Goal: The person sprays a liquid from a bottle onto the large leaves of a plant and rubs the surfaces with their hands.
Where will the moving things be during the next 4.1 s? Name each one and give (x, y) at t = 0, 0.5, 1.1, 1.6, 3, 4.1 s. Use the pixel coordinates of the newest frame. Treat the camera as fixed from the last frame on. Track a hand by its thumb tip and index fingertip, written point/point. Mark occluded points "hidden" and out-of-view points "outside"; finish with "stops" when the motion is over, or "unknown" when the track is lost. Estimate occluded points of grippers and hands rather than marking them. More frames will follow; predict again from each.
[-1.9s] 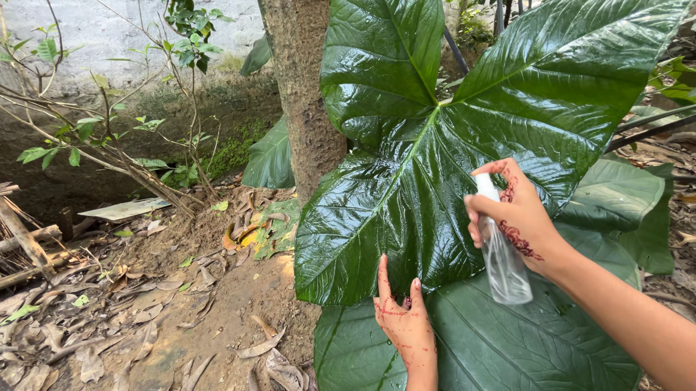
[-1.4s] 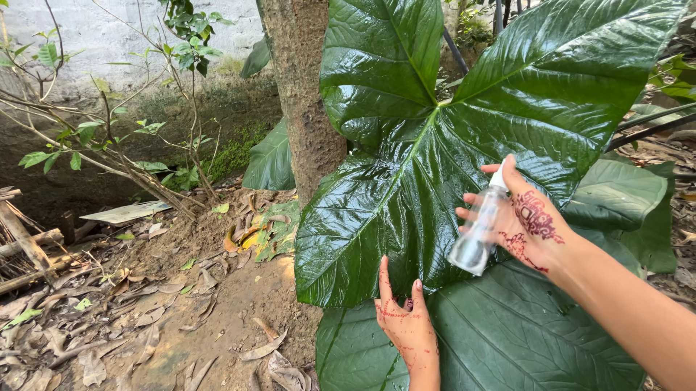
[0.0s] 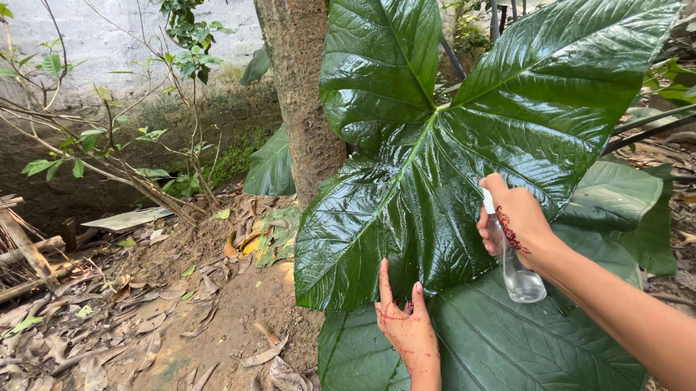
small clear mist spray bottle: (512, 252) (515, 256) (511, 255) (512, 255) (509, 254) (489, 265)
large glossy wet taro leaf: (446, 151) (446, 152) (447, 149) (446, 152) (415, 122) (358, 72)
left hand: (417, 287)/(381, 259) (418, 288)/(381, 260) (419, 285)/(382, 258) (417, 287)/(381, 259) (457, 278)/(404, 244) (486, 302)/(472, 253)
right hand: (484, 181)/(484, 221) (484, 185)/(484, 225) (491, 182)/(478, 209) (493, 182)/(488, 214) (517, 175)/(503, 212) (498, 237)/(528, 209)

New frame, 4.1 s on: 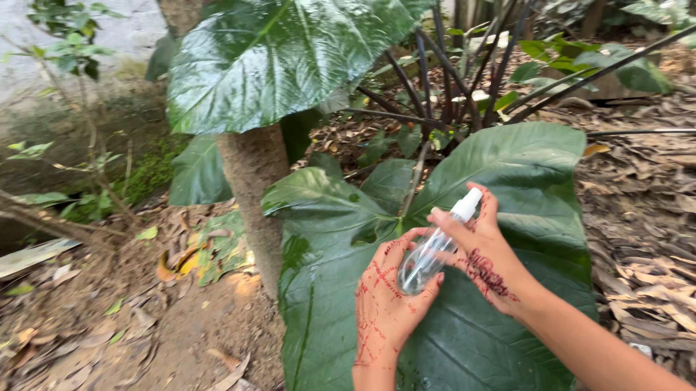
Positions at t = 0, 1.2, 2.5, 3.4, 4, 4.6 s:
small clear mist spray bottle: (437, 244) (439, 303) (459, 346) (447, 348) (451, 338) (465, 327)
left hand: (438, 281)/(420, 235) (448, 300)/(453, 238) (469, 307)/(451, 260) (456, 305)/(429, 260) (452, 289)/(426, 245) (469, 287)/(440, 241)
right hand: (443, 215)/(466, 184) (535, 268)/(517, 259) (512, 280)/(492, 274) (519, 276)/(496, 274) (520, 276)/(499, 276) (556, 246)/(532, 241)

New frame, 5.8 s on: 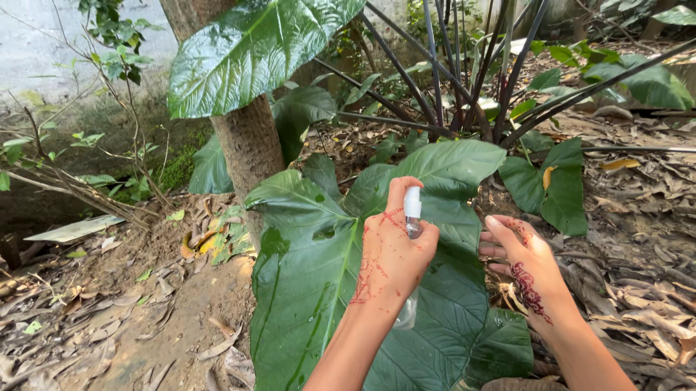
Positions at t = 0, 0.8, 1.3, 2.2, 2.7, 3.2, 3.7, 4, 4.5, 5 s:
small clear mist spray bottle: (409, 261) (411, 253) (399, 260) (400, 258) (409, 252) (477, 245) (666, 353) outside outside hidden
left hand: (424, 221)/(417, 182) (425, 217)/(418, 179) (428, 235)/(426, 188) (418, 235)/(431, 202) (421, 231)/(433, 185) (500, 222)/(483, 165) outside/(667, 298) outside outside outside
right hand: (495, 222)/(488, 222) (538, 214)/(530, 214) (543, 218)/(532, 220) (523, 224)/(514, 226) (567, 227)/(553, 226) (654, 379)/(658, 343) outside/(680, 379) outside outside outside

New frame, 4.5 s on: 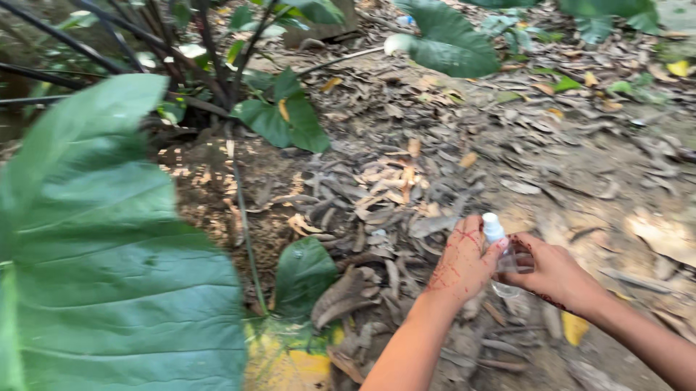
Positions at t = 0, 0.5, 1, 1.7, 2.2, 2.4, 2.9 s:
small clear mist spray bottle: (502, 256) (677, 290) (693, 344) (681, 371) outside outside hidden
left hand: (503, 245)/(484, 226) (576, 283)/(555, 257) (647, 366)/(628, 331) outside/(686, 372) (637, 381)/(664, 367) (629, 329)/(661, 310) (623, 109)/(637, 79)
right hand: (496, 276)/(503, 246) (647, 308)/(646, 276) (661, 358)/(646, 325) (657, 381)/(657, 356) outside/(691, 350) outside/(618, 320) (602, 156)/(560, 128)

